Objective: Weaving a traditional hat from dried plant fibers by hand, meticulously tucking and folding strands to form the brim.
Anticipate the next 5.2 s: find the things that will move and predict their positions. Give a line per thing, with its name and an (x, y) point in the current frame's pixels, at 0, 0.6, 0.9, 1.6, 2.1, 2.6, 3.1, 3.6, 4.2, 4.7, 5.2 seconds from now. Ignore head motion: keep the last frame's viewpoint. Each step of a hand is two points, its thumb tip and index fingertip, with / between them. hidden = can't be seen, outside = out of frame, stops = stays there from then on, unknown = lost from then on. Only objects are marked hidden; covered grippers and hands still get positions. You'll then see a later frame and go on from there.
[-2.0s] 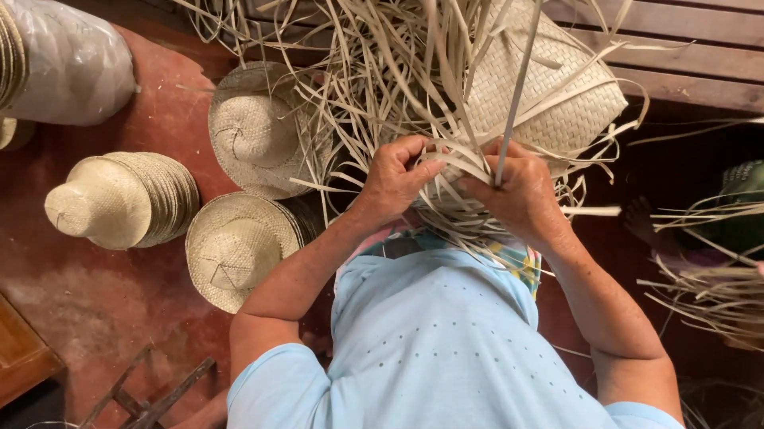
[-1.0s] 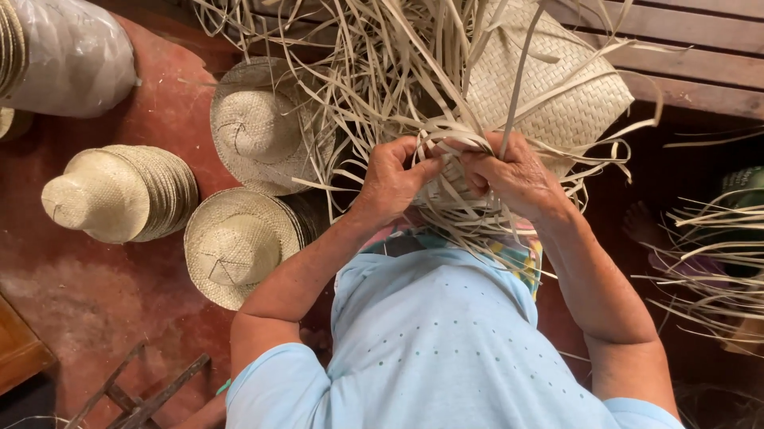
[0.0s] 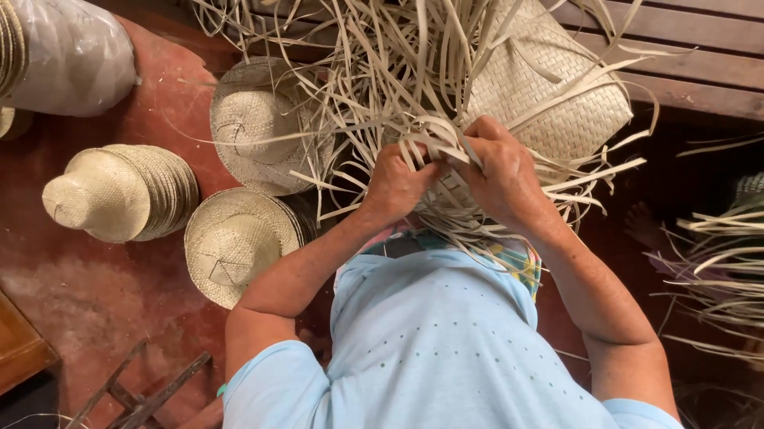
left hand: (455, 159)/(446, 165) (446, 156)/(431, 175) (454, 155)/(423, 174) (412, 66)/(419, 81) (361, 100)/(359, 120) (438, 174)/(404, 191) (435, 173)/(406, 189) (411, 178)/(417, 154) (425, 163)/(403, 150) (412, 179)/(410, 180) (409, 177)/(413, 175)
right hand: (451, 160)/(463, 165) (484, 203)/(495, 189) (673, 247)/(680, 217) (489, 214)/(481, 227) (468, 220)/(478, 227) (502, 197)/(497, 195) (454, 162)/(457, 146) (448, 164)/(446, 146) (435, 198)/(457, 197) (431, 202)/(448, 191) (445, 184)/(457, 186)

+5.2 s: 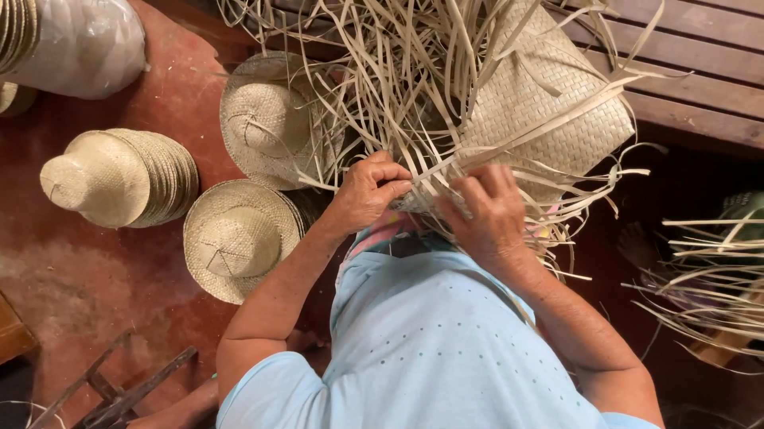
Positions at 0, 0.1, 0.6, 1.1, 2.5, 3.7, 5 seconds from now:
right hand: (445, 191)/(456, 194) (470, 172)/(467, 179) (446, 180)/(449, 176) (423, 199)/(423, 187) (427, 170)/(418, 161) (439, 214)/(434, 207) (418, 200)/(424, 195)

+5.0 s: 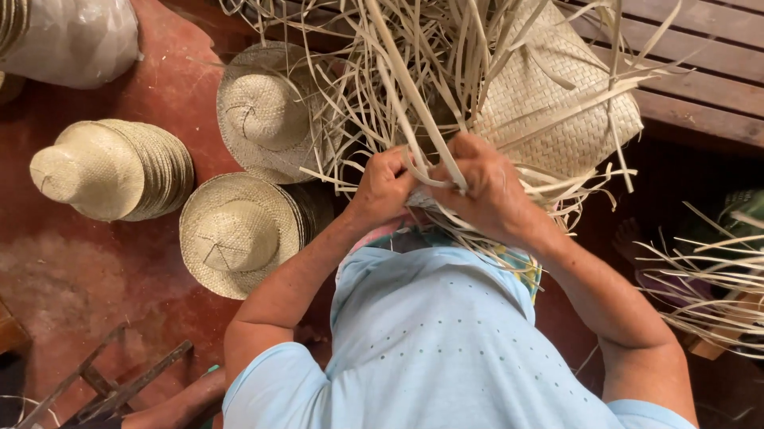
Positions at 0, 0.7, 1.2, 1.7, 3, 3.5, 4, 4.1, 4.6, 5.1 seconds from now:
left hand: (432, 167)/(416, 186) (434, 174)/(416, 185) (437, 170)/(430, 175) (447, 176)/(438, 179) (456, 163)/(439, 176) (462, 156)/(450, 171) (466, 156)/(444, 179) (470, 163)/(446, 180) (468, 167)/(455, 182) (470, 157)/(441, 185)
right hand: (427, 194)/(433, 189) (460, 198)/(465, 197) (464, 207)/(456, 203) (462, 172)/(440, 162) (475, 187)/(487, 169) (471, 191)/(476, 187) (479, 166)/(487, 184) (479, 168)/(484, 185) (475, 143)/(471, 146) (467, 190)/(470, 184)

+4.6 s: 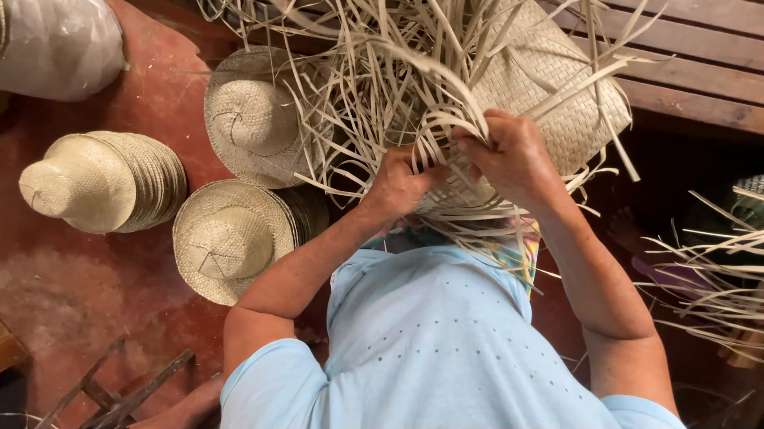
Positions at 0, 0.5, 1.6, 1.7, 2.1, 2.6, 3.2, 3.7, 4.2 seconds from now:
left hand: (455, 171)/(443, 186) (456, 162)/(428, 191) (348, 26)/(343, 52) (329, 27)/(336, 53) (415, 166)/(413, 200) (449, 166)/(439, 156) (394, 155)/(391, 170) (203, 127)/(183, 130) (419, 167)/(407, 167)
right hand: (462, 146)/(458, 149) (457, 193)/(460, 187) (475, 221)/(482, 228) (475, 220)/(483, 227) (475, 219)/(485, 228) (469, 187)/(467, 177) (456, 164)/(453, 154) (448, 168)/(446, 155) (435, 204)/(454, 202)

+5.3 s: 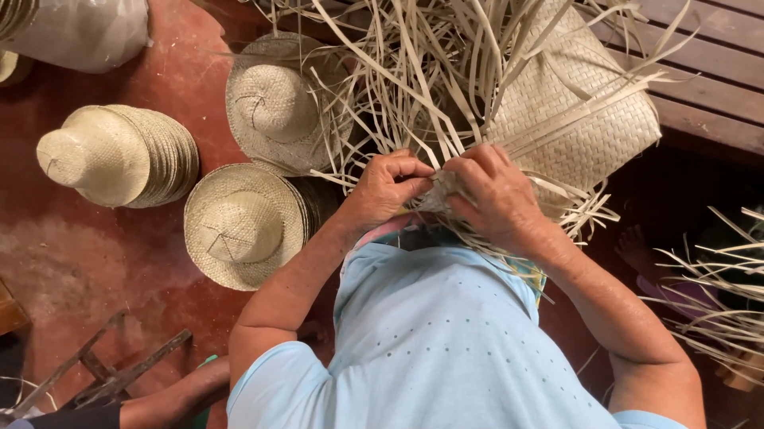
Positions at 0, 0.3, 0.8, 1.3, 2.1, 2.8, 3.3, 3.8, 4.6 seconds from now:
left hand: (436, 183)/(438, 176) (436, 182)/(438, 175) (437, 180)/(436, 174) (441, 170)/(440, 176) (437, 168)/(434, 181) (440, 168)/(438, 170) (444, 168)/(447, 170) (442, 176)/(437, 184) (450, 169)/(447, 169)
right hand: (452, 196)/(446, 164) (436, 189)/(436, 174) (438, 147)/(431, 147) (475, 170)/(475, 188) (437, 172)/(438, 162) (466, 199)/(469, 191) (456, 202)/(456, 200) (466, 160)/(443, 144) (446, 163)/(436, 164)

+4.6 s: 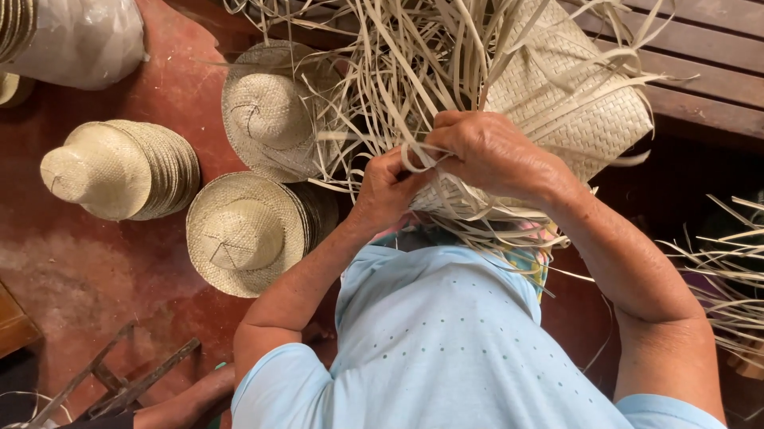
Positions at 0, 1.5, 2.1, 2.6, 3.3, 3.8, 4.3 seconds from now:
left hand: (443, 169)/(440, 170) (443, 171)/(432, 185) (446, 174)/(440, 189) (450, 169)/(439, 184) (447, 172)/(430, 186) (442, 178)/(442, 187) (450, 167)/(444, 173)
right hand: (439, 163)/(429, 165) (448, 188)/(456, 176) (463, 196)/(476, 191) (480, 190)/(477, 186) (461, 203)/(451, 198) (491, 169)/(462, 136) (458, 165)/(467, 170)

